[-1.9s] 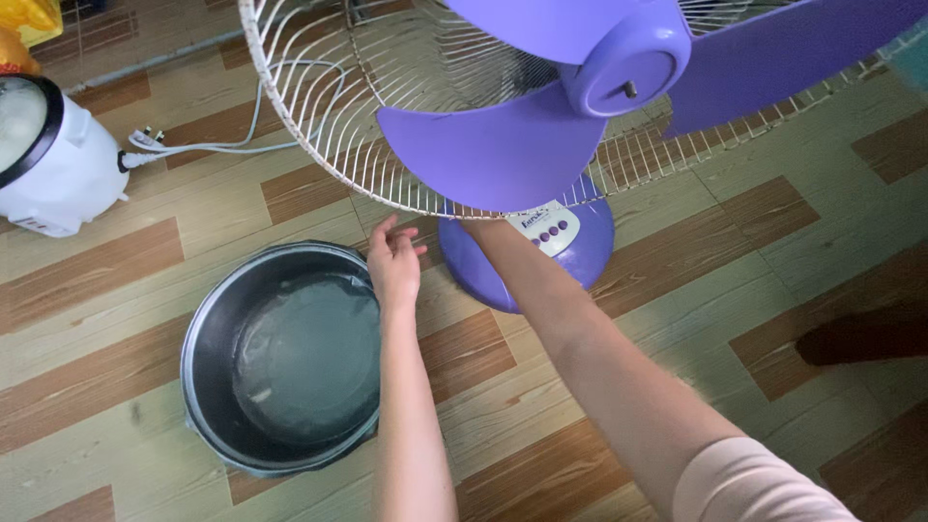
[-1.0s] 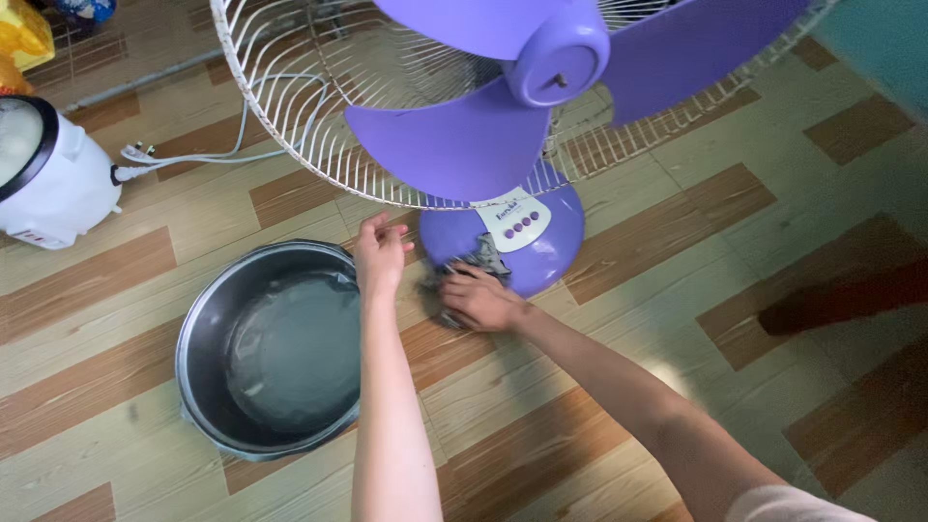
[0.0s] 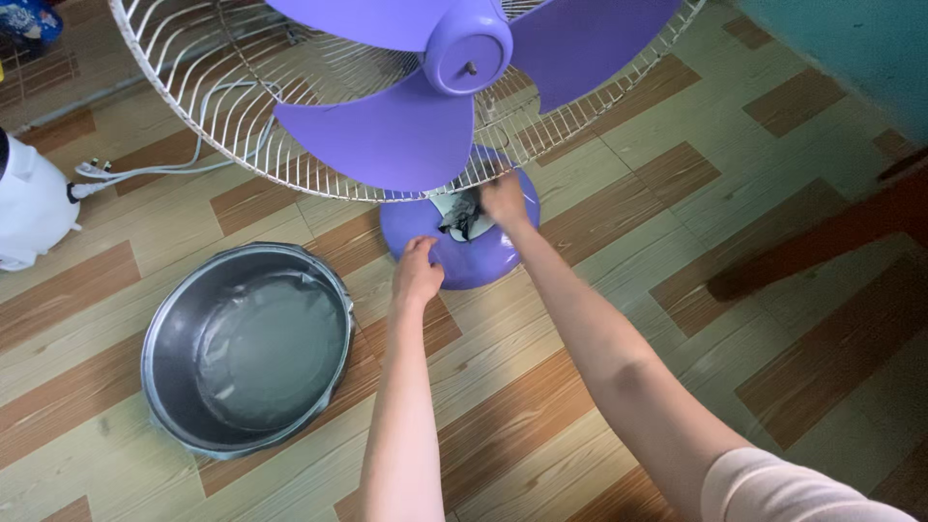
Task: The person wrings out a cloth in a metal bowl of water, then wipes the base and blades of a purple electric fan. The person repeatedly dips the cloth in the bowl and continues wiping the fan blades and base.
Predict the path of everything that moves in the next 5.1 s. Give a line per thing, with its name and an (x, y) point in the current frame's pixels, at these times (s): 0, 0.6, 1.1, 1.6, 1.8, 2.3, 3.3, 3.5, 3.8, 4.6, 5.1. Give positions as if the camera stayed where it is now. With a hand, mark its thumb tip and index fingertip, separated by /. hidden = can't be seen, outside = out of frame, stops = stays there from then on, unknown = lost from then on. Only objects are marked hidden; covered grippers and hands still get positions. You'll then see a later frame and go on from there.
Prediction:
grey cleaning cloth: (464, 213) (451, 271) (521, 203) (509, 189) (516, 220) (435, 222) (508, 221) (520, 202) (491, 174) (504, 171) (515, 236)
left hand: (434, 262)/(433, 238) (420, 248)/(418, 231) (435, 258)/(433, 234) (437, 262)/(436, 240) (432, 258)/(428, 236) (386, 250)/(381, 233) (455, 250)/(449, 217) (457, 248)/(449, 215) (457, 240)/(439, 210) (455, 242)/(434, 212) (454, 245)/(441, 217)
right hand: (483, 177)/(484, 164) (478, 281)/(459, 263) (526, 175)/(529, 165) (517, 188)/(510, 177) (517, 237)/(518, 221) (455, 206)/(453, 193) (517, 245)/(509, 216) (523, 214)/(524, 189) (492, 178)/(487, 161) (509, 172)/(516, 163) (517, 251)/(532, 223)

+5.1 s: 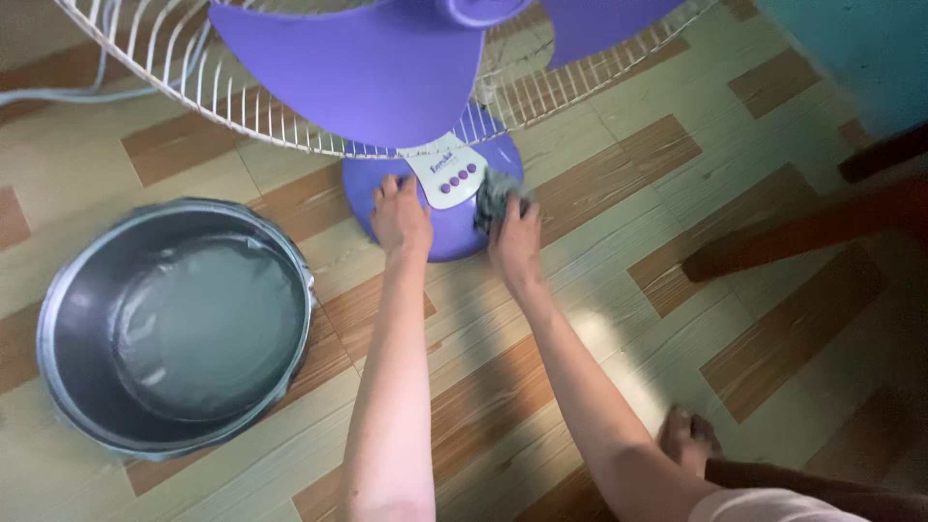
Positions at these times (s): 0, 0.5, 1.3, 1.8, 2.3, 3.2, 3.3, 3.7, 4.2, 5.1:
grey cleaning cloth: (496, 203) (425, 270) (426, 219) (491, 198) (629, 40) (508, 87) (503, 87) (552, 77) (530, 216) (560, 109)
purple three-blade fan propeller: (476, 6) (476, 6) (476, 6) (476, 6) outside outside (528, 1) (524, 18) outside (533, 10)
left hand: (428, 210)/(413, 176) (408, 211)/(400, 180) (390, 150)/(382, 118) (413, 65)/(399, 18) (419, 71)/(403, 27) (440, 45)/outside (432, 46)/outside (411, 133)/(452, 111) (446, 156)/(482, 144) (456, 82)/(439, 37)
right hand: (496, 221)/(514, 190) (440, 239)/(428, 239) (436, 156)/(428, 170) (479, 165)/(458, 164) (601, 92)/(661, 10) (538, 26)/(537, 42) (546, 16)/(520, 35) (561, 78)/outside (511, 182)/(502, 158) (570, 75)/(579, 32)

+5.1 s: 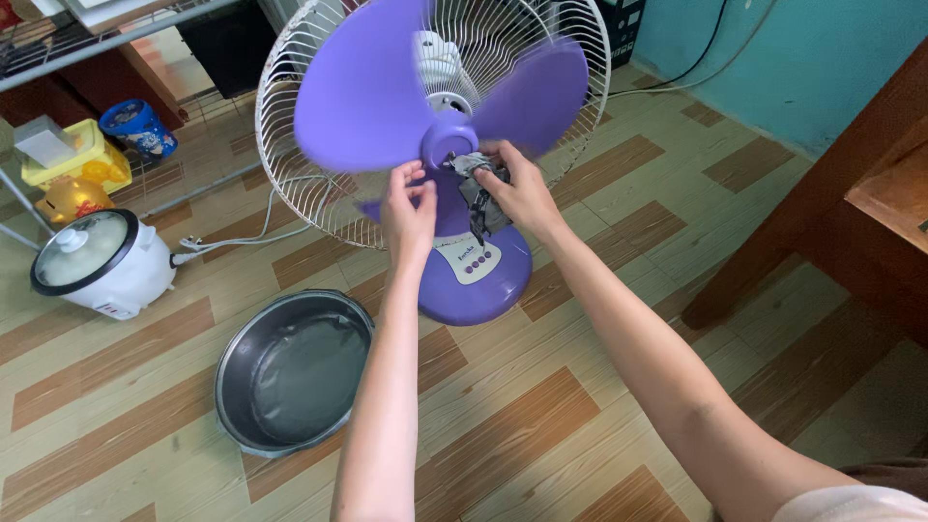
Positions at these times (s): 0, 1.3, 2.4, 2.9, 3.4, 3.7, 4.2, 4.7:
grey cleaning cloth: (480, 188) (475, 254) (466, 152) (384, 73) (382, 146) (417, 160) (480, 162) (426, 130)
purple three-blade fan propeller: (451, 146) (450, 151) (439, 144) (428, 157) (442, 157) (446, 158) (500, 141) (487, 142)
left hand: (428, 185)/(417, 166) (416, 181)/(412, 165) (321, 123)/(304, 106) (343, 106)/(334, 104) (341, 121)/(333, 120) (348, 115)/(342, 115) (360, 130)/(349, 124) (365, 103)/(361, 91)
right hand: (477, 171)/(483, 151) (472, 242)/(471, 228) (475, 119)/(473, 105) (385, 93)/(395, 48) (399, 158)/(386, 137) (425, 162)/(420, 139) (465, 125)/(467, 105) (406, 89)/(405, 51)

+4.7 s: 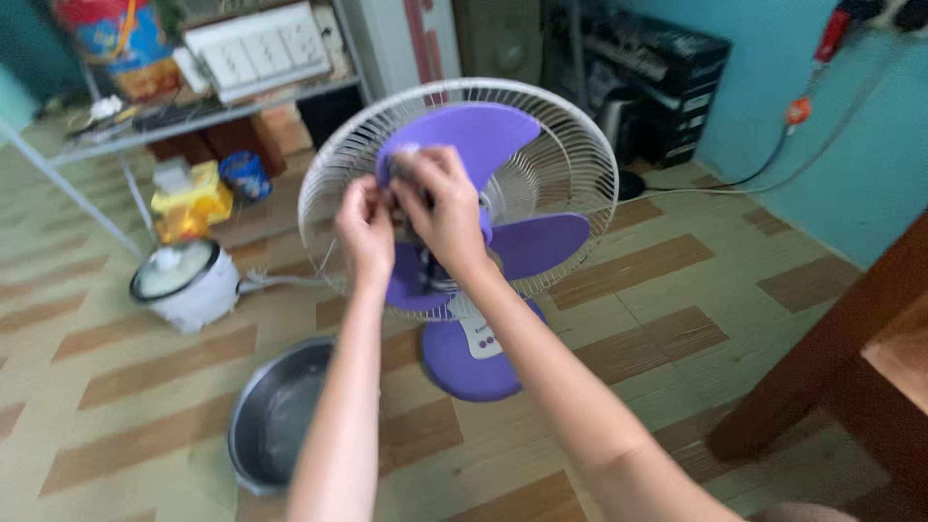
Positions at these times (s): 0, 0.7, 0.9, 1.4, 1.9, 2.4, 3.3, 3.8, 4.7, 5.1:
grey cleaning cloth: (413, 218) (400, 213) (419, 205) (437, 209) (456, 221) (404, 200) (389, 247) (377, 212) (442, 188) (473, 191)
purple three-blade fan propeller: (464, 232) (435, 240) (438, 239) (448, 233) (456, 234) (446, 233) (441, 227) (441, 231) (455, 229) (459, 229)
left hand: (384, 188)/(381, 179) (379, 190)/(376, 187) (382, 190)/(375, 193) (384, 197)/(377, 200) (383, 196)/(379, 198) (387, 203)/(382, 191) (371, 202)/(365, 196) (360, 192)/(357, 181) (375, 186)/(369, 185) (375, 185)/(371, 180)
right hand: (401, 185)/(401, 158) (383, 158)/(363, 141) (420, 135)/(412, 112) (446, 151)/(447, 129) (481, 160)/(484, 138) (417, 182)/(422, 162) (391, 217)/(376, 198) (393, 207)/(356, 171) (454, 176)/(474, 121) (497, 172)/(504, 134)

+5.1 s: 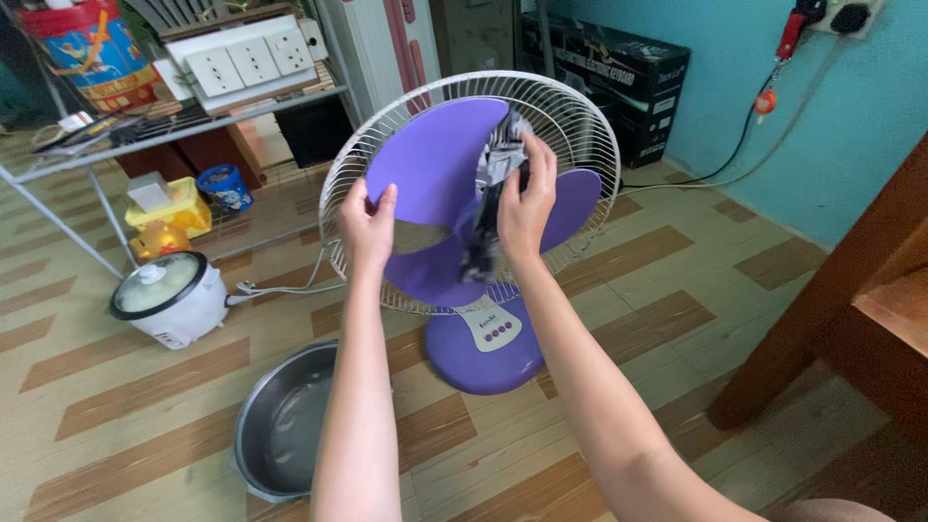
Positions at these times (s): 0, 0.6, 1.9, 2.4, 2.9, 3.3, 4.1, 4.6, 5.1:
grey cleaning cloth: (493, 188) (473, 189) (480, 184) (433, 210) (407, 214) (423, 216) (445, 191) (458, 171) (501, 173)
left hand: (394, 187)/(389, 182) (395, 189)/(394, 187) (385, 194)/(381, 191) (388, 199)/(386, 193) (393, 195)/(394, 189) (361, 179)/(396, 179) (406, 186)/(402, 187) (400, 181)/(394, 191) (399, 192)/(396, 195)
right hand: (516, 170)/(523, 132) (498, 178)/(505, 119) (507, 146)/(510, 115) (408, 215)/(384, 186) (428, 211)/(404, 178) (442, 223)/(413, 185) (468, 201)/(461, 153) (494, 138)/(475, 92) (485, 185)/(494, 132)

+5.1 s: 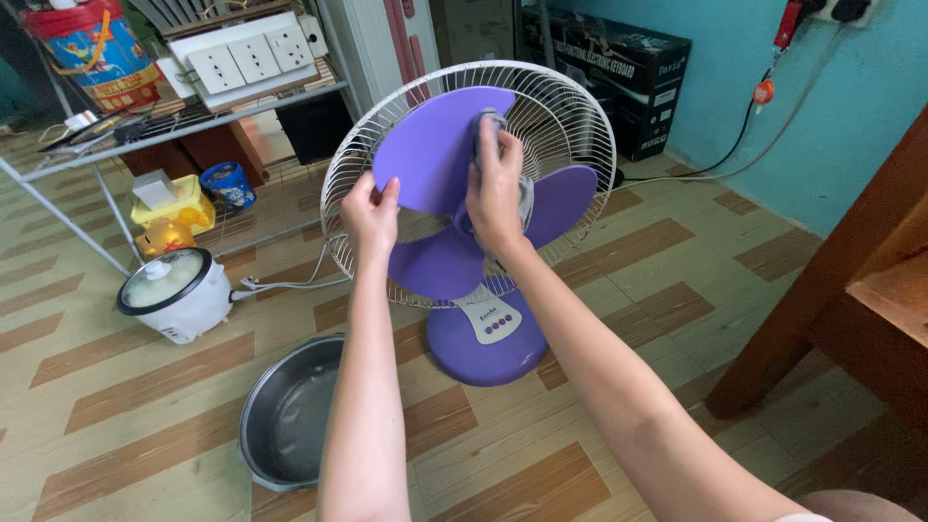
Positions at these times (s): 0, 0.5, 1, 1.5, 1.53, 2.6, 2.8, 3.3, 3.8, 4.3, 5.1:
grey cleaning cloth: (497, 160) (490, 214) (482, 242) (476, 220) (476, 219) (491, 238) (508, 236) (514, 245) (460, 220) (486, 254) (422, 286)
left hand: (398, 180)/(394, 183) (397, 179)/(396, 182) (396, 180)/(393, 183) (408, 175)/(404, 171) (411, 175)/(404, 167) (432, 225)/(434, 269) (430, 233)/(434, 272) (397, 222)/(405, 235) (399, 194)/(405, 202) (403, 192)/(407, 195) (387, 201)/(406, 197)
right hand: (482, 171)/(490, 119) (488, 172)/(489, 116) (466, 260)/(441, 233) (482, 224)/(477, 194) (485, 225)/(481, 195) (503, 218)/(497, 182) (508, 216)/(504, 173) (519, 220)/(519, 186) (464, 202)/(445, 168) (462, 210)/(441, 180) (441, 244)/(426, 237)

